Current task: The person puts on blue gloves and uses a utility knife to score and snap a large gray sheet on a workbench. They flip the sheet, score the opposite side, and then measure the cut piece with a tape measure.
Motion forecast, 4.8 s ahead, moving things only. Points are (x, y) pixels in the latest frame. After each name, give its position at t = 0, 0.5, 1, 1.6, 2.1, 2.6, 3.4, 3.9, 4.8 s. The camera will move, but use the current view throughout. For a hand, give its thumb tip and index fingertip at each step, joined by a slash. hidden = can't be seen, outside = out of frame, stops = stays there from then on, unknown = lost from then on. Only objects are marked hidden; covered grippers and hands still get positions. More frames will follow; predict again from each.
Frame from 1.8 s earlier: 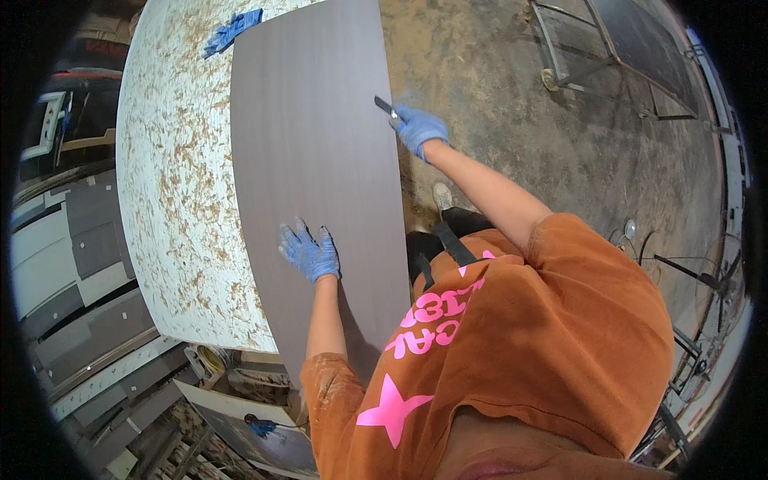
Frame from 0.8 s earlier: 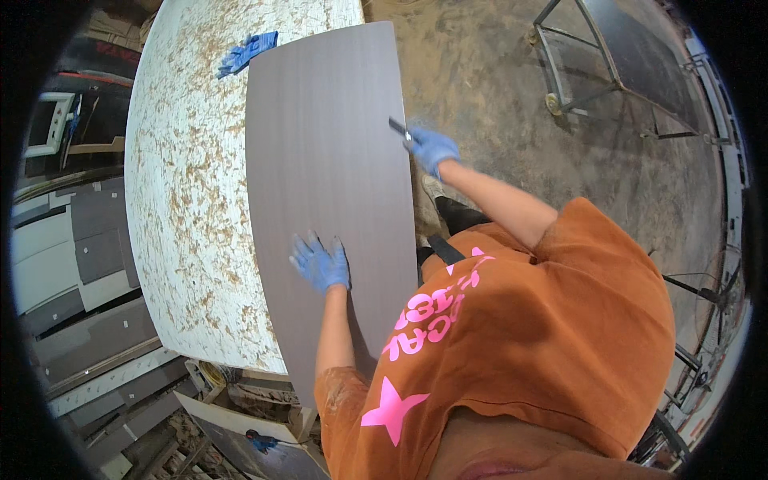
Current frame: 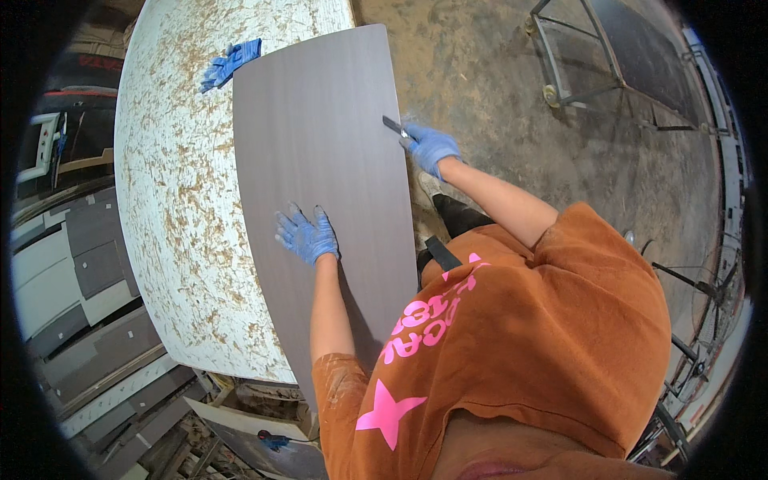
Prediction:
large gray panel: (324, 200) (323, 198) (323, 196) (323, 193) (323, 191) (322, 187) stops
utility knife: (403, 133) (401, 128) (400, 110) (394, 74) (391, 61) (388, 39) (407, 30) (404, 52) (412, 77)
right hand: (402, 140)/(404, 127) (400, 132)/(402, 121) (397, 116)/(398, 105) (391, 82)/(393, 73) (389, 65)/(391, 59) (385, 41)/(387, 36) (399, 34)/(403, 33) (396, 57)/(381, 53) (402, 80)/(388, 79)

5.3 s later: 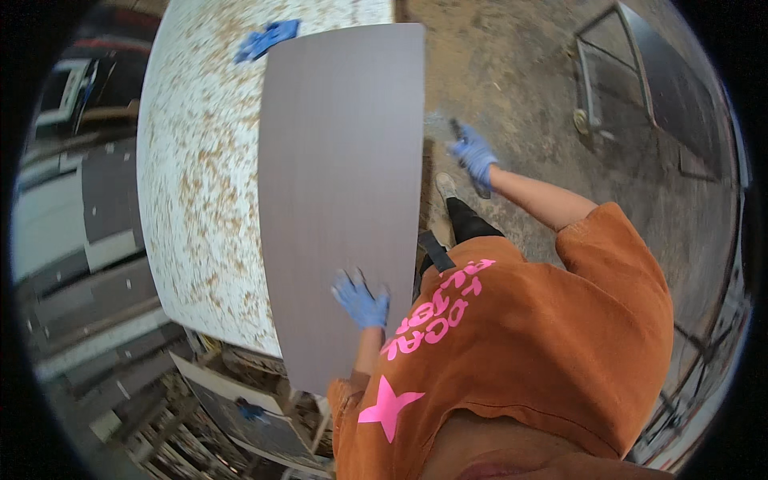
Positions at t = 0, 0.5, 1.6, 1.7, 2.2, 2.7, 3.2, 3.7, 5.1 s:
large gray panel: (340, 202) (336, 245) (368, 269) (369, 272) (345, 281) (351, 273) (349, 277) (344, 277) (343, 278)
utility knife: (466, 146) (451, 159) (535, 269) (533, 269) (477, 308) (477, 189) (482, 258) (505, 323) (476, 293)
left hand: (377, 283)/(355, 269) (383, 350)/(372, 339) (292, 359)/(294, 349) (287, 349)/(289, 339) (347, 270)/(315, 262) (352, 274)/(319, 264) (354, 273)/(321, 263) (352, 269)/(322, 257) (359, 276)/(332, 262)
right hand: (442, 146)/(447, 132) (431, 122)/(437, 134) (514, 255)/(520, 258) (517, 275)/(523, 272) (464, 303)/(471, 299) (457, 180)/(463, 188) (466, 236)/(469, 240) (504, 303)/(498, 299) (474, 301)/(478, 284)

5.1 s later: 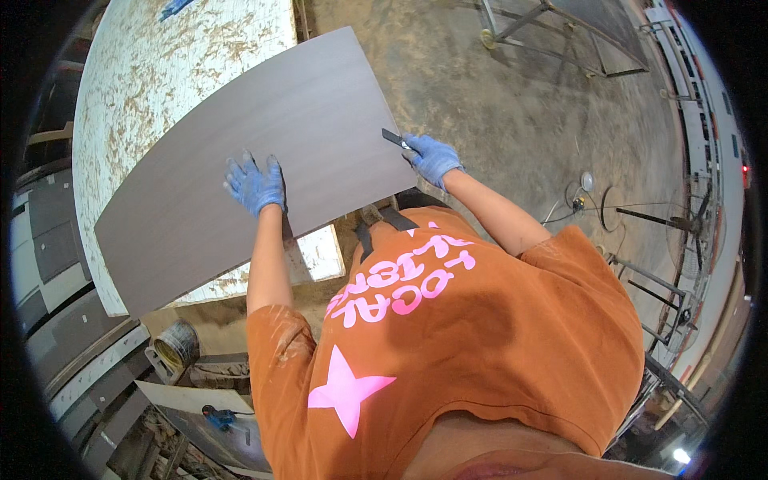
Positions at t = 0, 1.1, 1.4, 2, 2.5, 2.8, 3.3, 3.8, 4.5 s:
large gray panel: (256, 166) (258, 161) (258, 163) (256, 159) (260, 155) (263, 152) (264, 153) (266, 156) (265, 162)
utility knife: (406, 145) (361, 47) (358, 41) (354, 30) (383, 94) (352, 29) (360, 50) (364, 46) (406, 129)
left hand: (272, 158)/(243, 151) (274, 165)/(245, 155) (275, 166)/(245, 156) (274, 168)/(243, 158) (272, 173)/(242, 162) (270, 175)/(241, 162) (269, 178)/(242, 163) (266, 177)/(239, 163) (267, 170)/(240, 161)
right hand: (405, 153)/(405, 138) (360, 52)/(361, 45) (356, 44)/(357, 36) (350, 35)/(354, 27) (378, 94)/(384, 94) (346, 32)/(353, 35) (355, 51)/(361, 51) (356, 45)/(352, 42) (394, 131)/(386, 131)

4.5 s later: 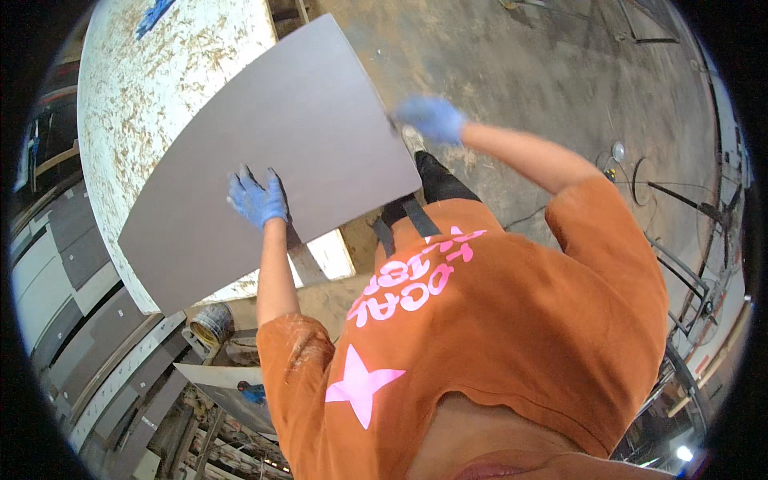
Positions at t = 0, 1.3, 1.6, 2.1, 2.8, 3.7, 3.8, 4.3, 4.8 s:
large gray panel: (268, 166) (265, 160) (260, 163) (256, 162) (255, 163) (252, 182) (256, 184) (263, 171) (266, 170)
utility knife: (410, 119) (426, 190) (436, 169) (432, 181) (423, 177) (437, 239) (438, 240) (458, 231) (431, 170)
left hand: (270, 174)/(242, 169) (271, 160)/(242, 157) (274, 159)/(246, 152) (278, 159)/(253, 149) (279, 159)/(254, 149) (379, 196)/(389, 162) (398, 184)/(407, 152) (415, 148)/(413, 127) (335, 171)/(319, 149)
right hand: (396, 124)/(389, 123) (414, 204)/(402, 196) (426, 171)/(421, 155) (418, 184)/(418, 166) (412, 181)/(412, 163) (447, 216)/(435, 215) (450, 220)/(437, 222) (467, 212)/(455, 216) (436, 176)/(417, 156)

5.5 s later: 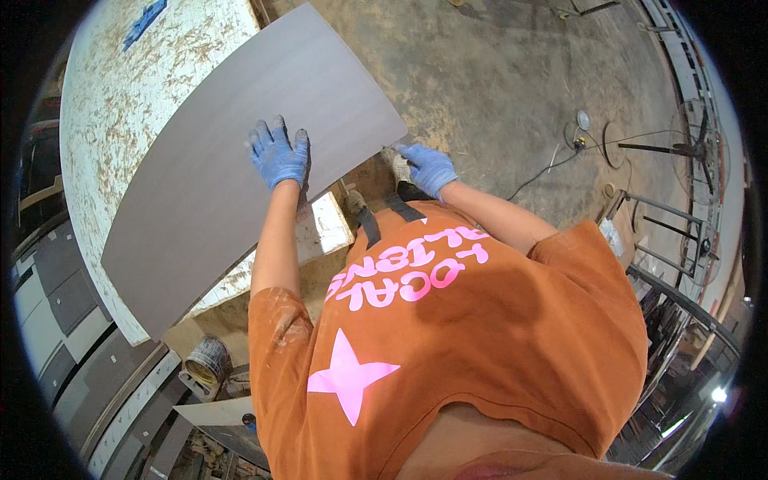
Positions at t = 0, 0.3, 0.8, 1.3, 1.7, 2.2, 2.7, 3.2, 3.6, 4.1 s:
large gray panel: (246, 156) (245, 156) (246, 156) (252, 153) (249, 148) (244, 146) (249, 133) (252, 123) stops
utility knife: (410, 160) (417, 145) (382, 169) (451, 178) (448, 141) (401, 123) (343, 34) (325, 24) (356, 77) (369, 80)
left hand: (301, 133)/(276, 117) (301, 133)/(276, 117) (301, 131)/(276, 115) (398, 155)/(390, 117) (431, 170)/(430, 163) (308, 105)/(279, 97) (310, 113)/(281, 103) (313, 118)/(282, 106) stops
right hand: (414, 167)/(394, 148) (414, 152)/(405, 131) (384, 186)/(361, 170) (440, 168)/(438, 164) (441, 135)/(436, 140) (394, 126)/(402, 125) (340, 42)/(349, 46) (316, 34)/(329, 35) (348, 73)/(355, 70) (360, 78)/(371, 76)

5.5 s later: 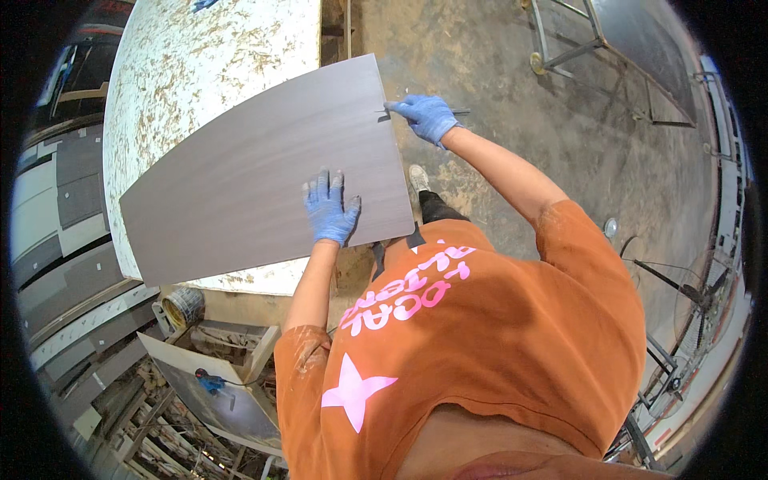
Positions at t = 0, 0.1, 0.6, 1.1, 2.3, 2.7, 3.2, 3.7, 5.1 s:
large gray panel: (274, 175) (273, 176) (275, 175) (273, 176) (239, 197) (201, 242) (139, 211) (148, 160) (246, 222)
utility knife: (414, 113) (411, 116) (410, 149) (420, 182) (409, 186) (423, 224) (424, 132) (420, 2) (451, 201)
left hand: (356, 199)/(339, 172) (355, 199)/(338, 172) (355, 199)/(338, 173) (355, 198)/(339, 172) (330, 250)/(335, 233) (246, 261)/(244, 259) (183, 141)/(163, 136) (322, 125)/(277, 96) (329, 296)/(319, 292)
right hand: (408, 117)/(390, 107) (408, 122)/(386, 116) (410, 144)/(386, 145) (418, 196)/(399, 184) (387, 182)/(398, 174) (380, 189)/(365, 181) (371, 88)/(368, 78) outside (414, 182)/(421, 183)

